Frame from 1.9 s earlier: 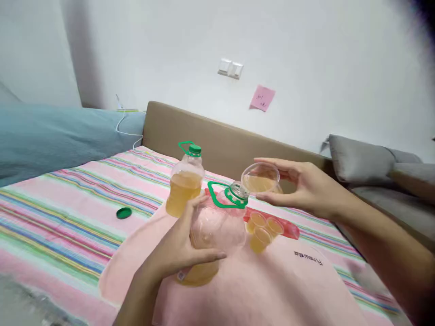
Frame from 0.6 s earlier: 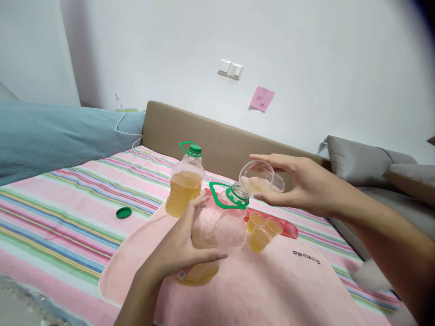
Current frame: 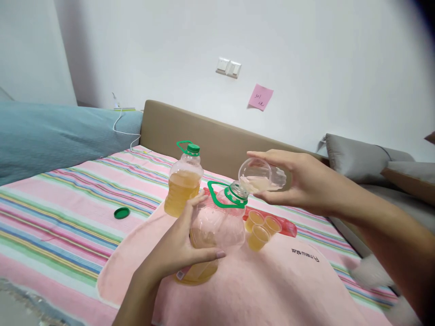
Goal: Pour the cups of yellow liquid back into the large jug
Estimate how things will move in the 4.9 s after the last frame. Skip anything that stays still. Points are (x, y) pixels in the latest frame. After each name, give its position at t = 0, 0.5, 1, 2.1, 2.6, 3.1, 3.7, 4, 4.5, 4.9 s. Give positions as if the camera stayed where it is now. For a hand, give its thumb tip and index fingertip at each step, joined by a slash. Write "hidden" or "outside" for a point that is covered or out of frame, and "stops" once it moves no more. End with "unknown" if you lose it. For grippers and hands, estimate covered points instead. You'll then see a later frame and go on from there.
large clear jug with green handle, uncapped: (211, 233) (211, 232) (210, 233) (210, 232) (207, 233) (202, 224) stops
small clear plastic cup: (261, 177) (258, 174) (249, 174) (253, 163) (254, 174) (304, 224) (278, 224) (284, 218) (277, 220) (281, 221)
left hand: (225, 251)/(207, 198) (223, 251)/(206, 199) (224, 252)/(206, 199) (223, 250)/(207, 198) (218, 246)/(202, 198) (298, 232)/(291, 199) (285, 236)/(278, 208) (281, 232)/(274, 210) (272, 233)/(266, 211) (273, 234)/(269, 211)
right hand: (257, 192)/(243, 157) (259, 187)/(238, 156) (254, 185)/(230, 157) (254, 184)/(230, 173) (251, 190)/(253, 154) (300, 225)/(310, 215) (280, 229)/(279, 211) (281, 229)/(290, 204) (287, 222)/(287, 205) (292, 221)/(300, 202)

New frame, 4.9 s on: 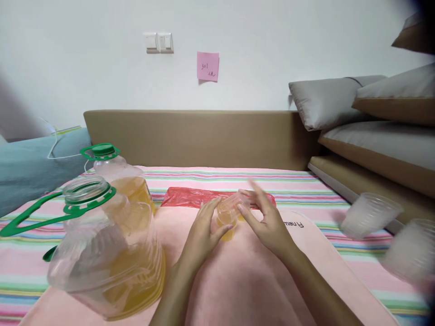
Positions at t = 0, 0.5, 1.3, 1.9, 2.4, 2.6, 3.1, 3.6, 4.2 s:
left hand: (231, 224)/(224, 199) (227, 223)/(220, 199) (228, 224)/(219, 199) (224, 221)/(218, 199) (224, 221)/(217, 198) (225, 221)/(218, 198) (224, 221)/(219, 199) (227, 226)/(224, 202) (214, 209)/(207, 188)
right hand: (241, 205)/(248, 179) (240, 207)/(237, 189) (242, 199)/(243, 185) (238, 204)/(237, 189) (239, 209)/(236, 187) (239, 211)/(235, 188) (246, 200)/(242, 181) (238, 207)/(235, 189) (244, 199)/(240, 190)

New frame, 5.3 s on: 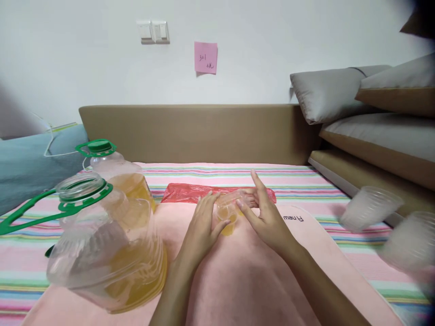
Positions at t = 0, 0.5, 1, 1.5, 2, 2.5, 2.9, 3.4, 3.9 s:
small clear plastic cup: (233, 204) (232, 204) (231, 204) (233, 203) (233, 204) (240, 205) (242, 204) (247, 197) (242, 204)
left hand: (227, 220)/(221, 195) (228, 218)/(221, 194) (226, 217)/(218, 194) (224, 210)/(206, 184) (214, 204)/(211, 190) (232, 232)/(219, 208) (231, 230)/(221, 209) (232, 211)/(221, 202) (250, 215)/(243, 203)
right hand: (239, 200)/(240, 177) (238, 201)/(245, 174) (237, 203)/(236, 181) (241, 200)/(239, 183) (241, 202)/(238, 184) (250, 204)/(247, 185) (250, 203)/(248, 185) (259, 196)/(262, 198) (258, 211)/(250, 213)

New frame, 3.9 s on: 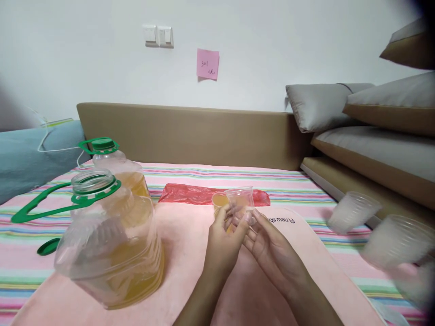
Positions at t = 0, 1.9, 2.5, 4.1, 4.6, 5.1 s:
large clear jug with green handle, uncapped: (111, 244) (111, 244) (111, 244) (111, 244) (116, 252) (114, 253)
small clear plastic cup: (240, 204) outside outside hidden hidden hidden
left hand: (247, 215)/(240, 204) (292, 286)/(290, 273) (288, 285)/(289, 272) unknown
right hand: (255, 210)/(247, 213) outside outside (217, 227)/(227, 214) stops

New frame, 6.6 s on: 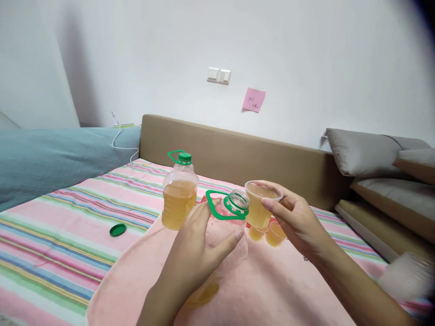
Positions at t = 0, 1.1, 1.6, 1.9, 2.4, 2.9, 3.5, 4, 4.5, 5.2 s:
small clear plastic cup: (262, 204) (258, 194) (257, 192) (256, 190) (255, 189) (254, 187) (251, 185) (251, 185) (250, 183) (250, 181)
left hand: (240, 229)/(230, 208) (236, 228)/(225, 211) (235, 227)/(223, 211) (235, 227)/(224, 211) (234, 227)/(222, 208) (232, 226)/(225, 206) (229, 224)/(221, 208) stops
right hand: (260, 198)/(254, 185) (253, 200)/(250, 176) (249, 200)/(246, 176) (249, 200)/(245, 178) (250, 202)/(246, 179) (251, 202)/(242, 174) (250, 201)/(238, 175) (247, 201)/(235, 178) (248, 200)/(235, 183) (246, 199)/(233, 176)

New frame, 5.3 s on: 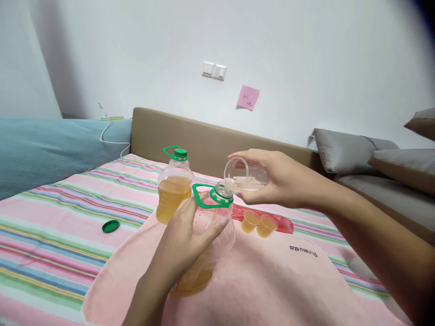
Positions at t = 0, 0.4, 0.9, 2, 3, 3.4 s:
small clear plastic cup: (245, 176) (241, 174) (236, 171) (223, 173) stops
left hand: (225, 216)/(216, 200) (224, 216)/(216, 198) (223, 215)/(215, 197) (221, 214)/(211, 196) (220, 213)/(209, 199) (218, 214)/(207, 201)
right hand: (238, 193)/(227, 167) (237, 194)/(224, 164) (233, 192)/(223, 172) (235, 180)/(210, 182) (229, 181)/(202, 183) (231, 179)/(205, 177)

